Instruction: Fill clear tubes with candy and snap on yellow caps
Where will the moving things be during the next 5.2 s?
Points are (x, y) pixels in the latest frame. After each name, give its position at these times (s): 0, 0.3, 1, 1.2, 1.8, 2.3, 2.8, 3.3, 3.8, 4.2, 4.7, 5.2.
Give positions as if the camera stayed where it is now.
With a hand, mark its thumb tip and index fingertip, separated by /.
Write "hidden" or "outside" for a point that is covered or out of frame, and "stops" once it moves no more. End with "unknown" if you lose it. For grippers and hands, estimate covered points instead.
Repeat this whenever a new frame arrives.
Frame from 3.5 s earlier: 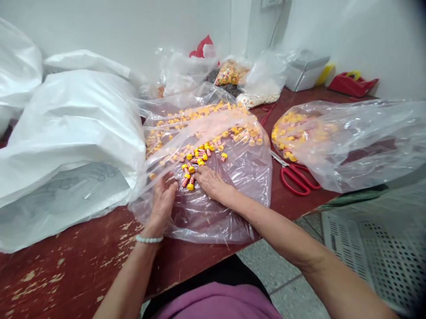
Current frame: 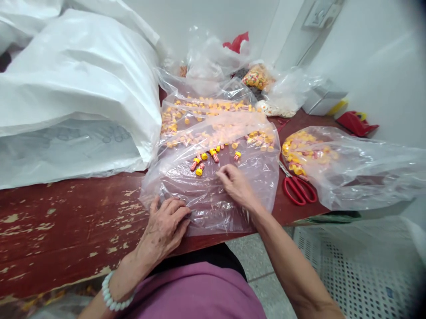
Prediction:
red striped candy with yellow cap: (237, 156) (237, 156) (237, 156) (237, 156) (234, 164) (230, 162) (230, 162) (230, 162) (227, 160) (254, 165) (339, 181) hidden
left hand: (185, 218)/(192, 214) (187, 213)/(195, 207) (198, 209)/(205, 204) (206, 207)/(214, 202) (202, 208)/(208, 203) (201, 208)/(208, 203) (200, 208)/(207, 204) (200, 209)/(207, 204) (200, 208)/(207, 204) (201, 208)/(207, 203) stops
right hand: (220, 174)/(221, 178) (374, 181)/(383, 181) unknown

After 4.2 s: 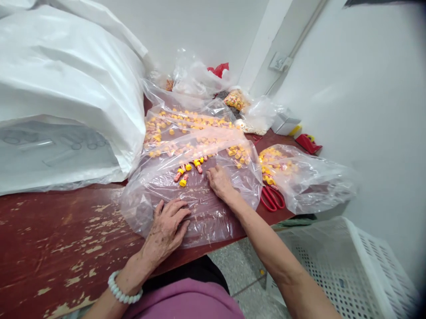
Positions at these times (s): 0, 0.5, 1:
red striped candy with yellow cap: (235, 177) (296, 190) hidden
right hand: (209, 173)/(207, 174) (294, 189)/(288, 183) (308, 175)/(306, 178)

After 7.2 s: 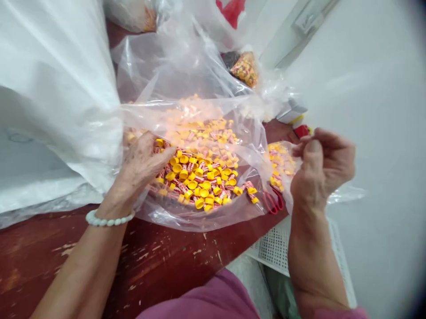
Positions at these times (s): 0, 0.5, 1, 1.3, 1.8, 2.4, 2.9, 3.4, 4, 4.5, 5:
large clear plastic bag of yellow-capped candies: hidden (233, 176) (208, 176) (224, 222) stops
small red and white wrapped candy: hidden hidden hidden hidden hidden hidden (203, 241) (355, 240) (344, 241) (333, 250) outside
right hand: (310, 141)/(312, 131) (269, 207)/(265, 196) (249, 191)/(246, 184) (240, 188)/(240, 179) (222, 191)/(224, 177) (203, 245)/(199, 237) (200, 248)/(202, 243) (354, 243)/(350, 237) (339, 241)/(345, 240) (327, 255)/(326, 249) outside

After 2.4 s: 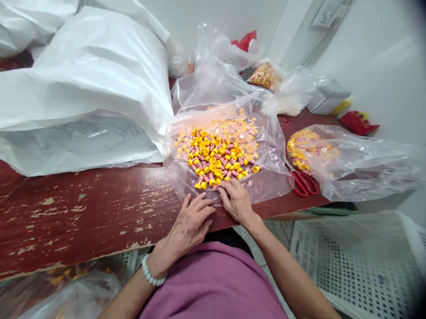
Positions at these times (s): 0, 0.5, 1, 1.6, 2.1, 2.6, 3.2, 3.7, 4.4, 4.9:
small red and white wrapped candy: hidden (218, 185) (391, 193) (368, 191) (339, 188) (226, 212) (225, 214) (223, 213) (211, 201) hidden
left hand: (207, 218)/(217, 213) (207, 218)/(216, 212) (210, 218)/(216, 211) (209, 219)/(215, 211) (215, 218)/(219, 210) (223, 214)/(225, 210) (224, 214)/(226, 214) (221, 214)/(226, 212) (210, 203)/(211, 201) unknown
right hand: (219, 189)/(217, 187) (216, 189)/(217, 187) (385, 194)/(388, 193) (360, 190)/(374, 192) (332, 193)/(333, 189) (231, 213)/(229, 212) (226, 216)/(225, 211) (225, 217)/(223, 210) (249, 182)/(246, 180) (253, 176)/(253, 171)

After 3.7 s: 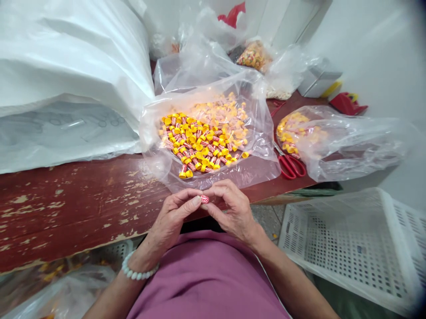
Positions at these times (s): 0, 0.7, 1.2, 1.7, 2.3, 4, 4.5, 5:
small red and white wrapped candy: (204, 199) (192, 188) hidden hidden hidden hidden hidden hidden
left hand: (203, 201)/(208, 199) (191, 191)/(193, 189) unknown
right hand: (206, 203)/(203, 196) (234, 168)/(230, 166) (239, 161)/(239, 157) (241, 161)/(245, 157) (230, 159)/(230, 157) unknown

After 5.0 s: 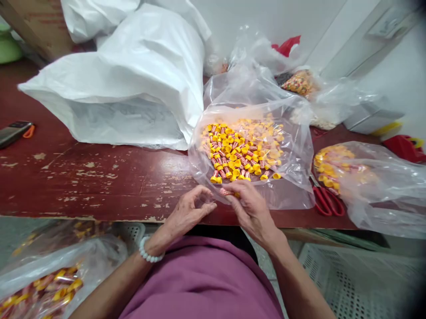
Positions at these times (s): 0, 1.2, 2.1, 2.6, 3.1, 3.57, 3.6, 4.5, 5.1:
red striped candy with yellow cap: (226, 191) (195, 191) (195, 192) (196, 193) (202, 193) (209, 197) (207, 197) (190, 203) hidden
left hand: (215, 203)/(214, 199) (205, 199)/(201, 193) (208, 200)/(201, 193) (207, 201)/(202, 195) (209, 202)/(210, 195) (215, 205)/(216, 207) (214, 205)/(216, 207) (200, 221)/(201, 215) (53, 288)/(41, 290)
right hand: (231, 195)/(224, 189) (216, 182)/(215, 176) (395, 197)/(400, 195) (254, 182)/(254, 176) (254, 178)/(255, 172) (219, 201)/(207, 185) (221, 200)/(210, 184) (185, 226)/(180, 200) (191, 200)/(185, 183)

